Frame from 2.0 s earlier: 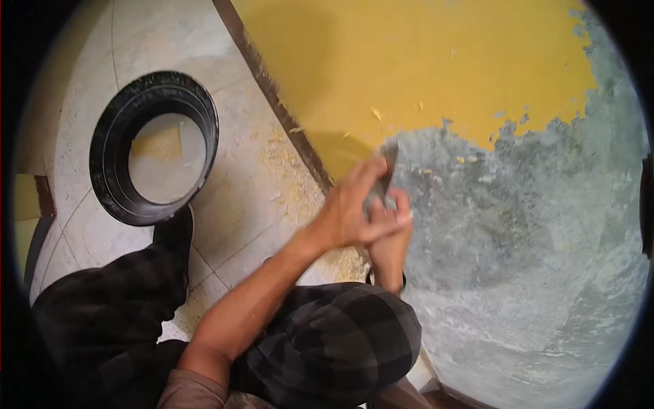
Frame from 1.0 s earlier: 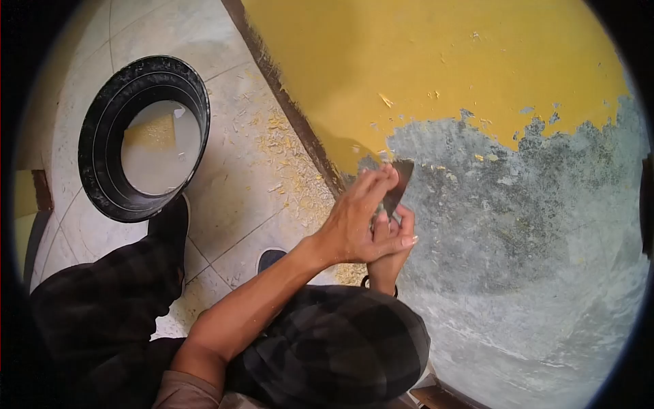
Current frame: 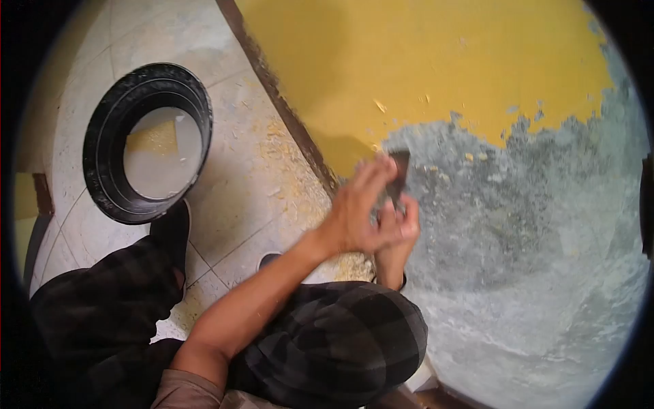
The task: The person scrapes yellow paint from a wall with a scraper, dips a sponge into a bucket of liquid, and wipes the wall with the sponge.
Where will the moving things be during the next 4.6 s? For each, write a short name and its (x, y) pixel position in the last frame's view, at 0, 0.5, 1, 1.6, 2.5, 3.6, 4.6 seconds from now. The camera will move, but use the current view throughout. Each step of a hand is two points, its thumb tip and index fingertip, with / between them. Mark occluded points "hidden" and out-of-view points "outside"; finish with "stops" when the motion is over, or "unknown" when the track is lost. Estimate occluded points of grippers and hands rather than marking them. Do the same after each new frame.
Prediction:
metal paint scraper: (395, 187) (388, 200) (385, 202) (371, 189) (391, 207) (411, 218) (394, 209)
left hand: (406, 227)/(392, 167) (401, 234)/(387, 175) (396, 240)/(385, 184) (383, 216)/(371, 164) (400, 246)/(394, 189) (413, 260)/(416, 196) (402, 244)/(399, 185)
right hand: (389, 202)/(394, 198) (379, 203)/(384, 198) (378, 217)/(386, 210) (366, 204)/(373, 201) (383, 225)/(392, 219) (401, 232)/(409, 227) (383, 224)/(391, 218)

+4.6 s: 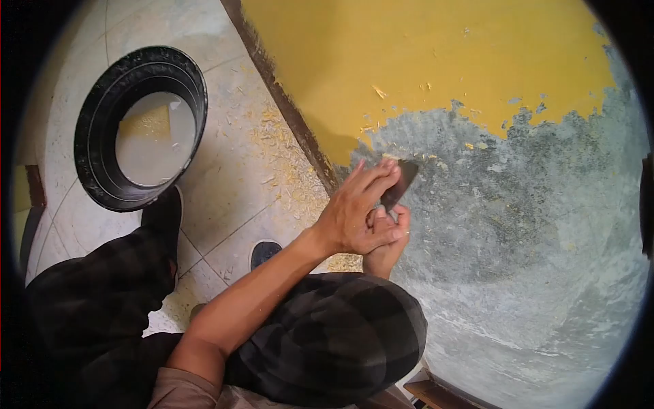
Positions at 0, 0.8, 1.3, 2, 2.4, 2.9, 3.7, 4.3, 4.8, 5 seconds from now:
metal paint scraper: (391, 197) (379, 184) (379, 192) (375, 167) (363, 163) (367, 187) (349, 193) (344, 179) (347, 191) (347, 194)
left hand: (400, 232)/(397, 172) (391, 211)/(378, 160) (388, 211)/(380, 163) (387, 190)/(371, 143) (378, 189)/(363, 142) (379, 212)/(367, 166) (361, 213)/(349, 177) (356, 201)/(344, 168) (360, 207)/(349, 176) (360, 207)/(350, 176)
right hand: (379, 212)/(388, 206) (374, 199)/(377, 194) (375, 202)/(381, 197) (375, 174)/(379, 172) (358, 183)/(364, 179) (354, 196)/(361, 191) (341, 206)/(346, 205) (339, 200)/(341, 201) (344, 203)/(344, 202) (341, 212)/(346, 209)

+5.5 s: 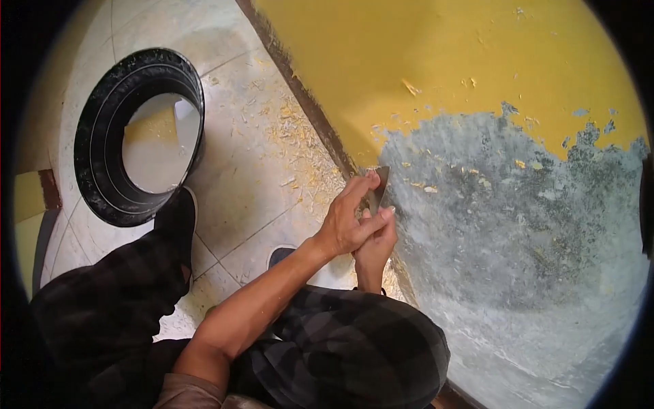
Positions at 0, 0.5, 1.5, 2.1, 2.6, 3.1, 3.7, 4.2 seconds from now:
metal paint scraper: (374, 199) (378, 204) (379, 238) (397, 220) (383, 202) (378, 198) (379, 202) (373, 200)
left hand: (385, 213)/(377, 181) (388, 215)/(376, 178) (375, 226)/(369, 235) (393, 205)/(385, 186) (387, 194)/(377, 176) (384, 189)/(379, 172) (387, 195)/(379, 177) (375, 190)/(373, 175)
right hand: (371, 213)/(371, 218) (382, 208)/(381, 203) (371, 258)/(385, 233) (392, 228)/(392, 208) (378, 199)/(376, 197) (373, 197)/(372, 197) (373, 197)/(374, 196) (366, 202)/(366, 197)

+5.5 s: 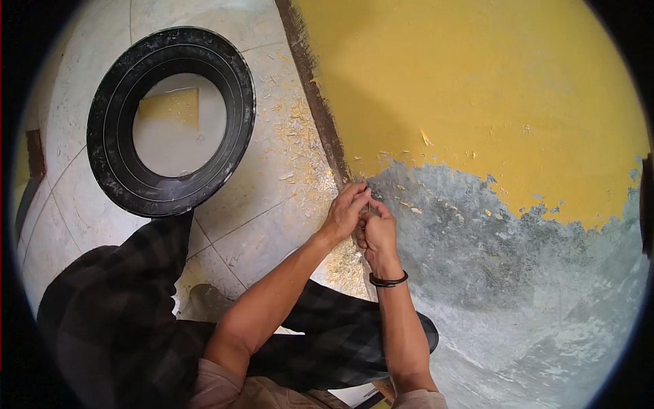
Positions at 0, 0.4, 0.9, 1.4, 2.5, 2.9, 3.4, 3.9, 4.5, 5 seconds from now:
metal paint scraper: (366, 209) (369, 214) (360, 204) (359, 205) (350, 198) (356, 198) (349, 195) (353, 199) (352, 195) (358, 200)
left hand: (369, 197)/(364, 185) (372, 201)/(368, 188) (363, 194)/(359, 185) (363, 192)/(356, 180) (351, 183)/(351, 173) (349, 178)/(356, 176) (345, 176)/(351, 176) (345, 179)/(356, 181) (341, 173)/(348, 175) (350, 178)/(359, 178)
right hand: (364, 208)/(363, 203) (364, 212)/(364, 205) (356, 204)/(356, 202) (357, 206)/(355, 205) (344, 195)/(343, 195) (350, 200)/(353, 190) (345, 197)/(347, 190) (351, 206)/(352, 195) stops

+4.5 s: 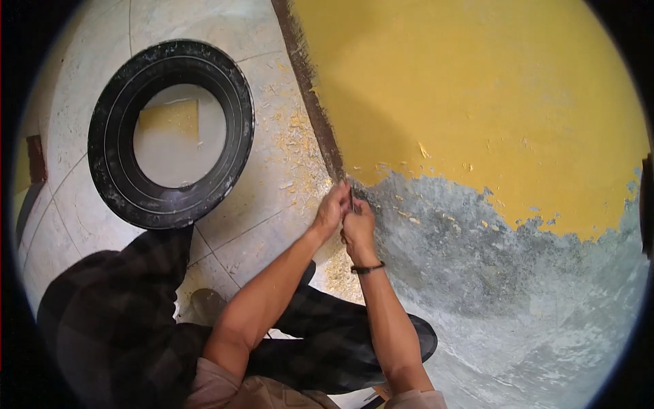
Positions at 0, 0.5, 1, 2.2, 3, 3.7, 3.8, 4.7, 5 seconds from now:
metal paint scraper: (352, 204) (357, 209) (373, 223) (357, 204) (377, 221) (383, 225) (378, 216) (375, 205) (383, 215)
left hand: (341, 182)/(347, 184) (349, 188)/(358, 188) (370, 208)/(376, 209) (358, 191)/(361, 190) (379, 213)/(381, 206) (384, 214)/(384, 201) (383, 208)/(380, 193) (380, 192)/(375, 182) (390, 207)/(383, 198)
right hand: (350, 214)/(350, 203) (349, 212)/(352, 206) (369, 227)/(372, 219) (355, 202)/(355, 198) (373, 222)/(375, 215) (381, 230)/(382, 221) (374, 224)/(373, 216) (368, 213)/(370, 205) (378, 231)/(379, 222)

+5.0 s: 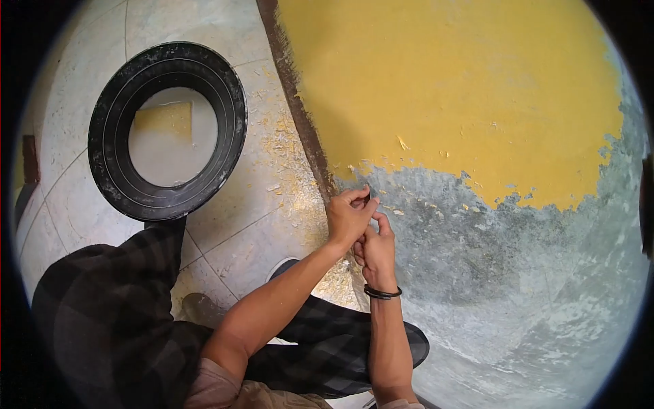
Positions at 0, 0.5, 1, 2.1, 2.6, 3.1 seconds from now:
metal paint scraper: (368, 209) (352, 199) (344, 198) (353, 205) (346, 195) (351, 206)
left hand: (374, 201)/(367, 193) (356, 190)/(353, 177) (347, 182)/(345, 186) (357, 191)/(355, 189) (349, 179)/(348, 179) (353, 193)/(352, 194)
right hand: (364, 224)/(365, 215) (346, 201)/(348, 198) (339, 203)/(342, 196) (347, 206)/(350, 202) (341, 193)/(342, 189) (344, 200)/(347, 201)

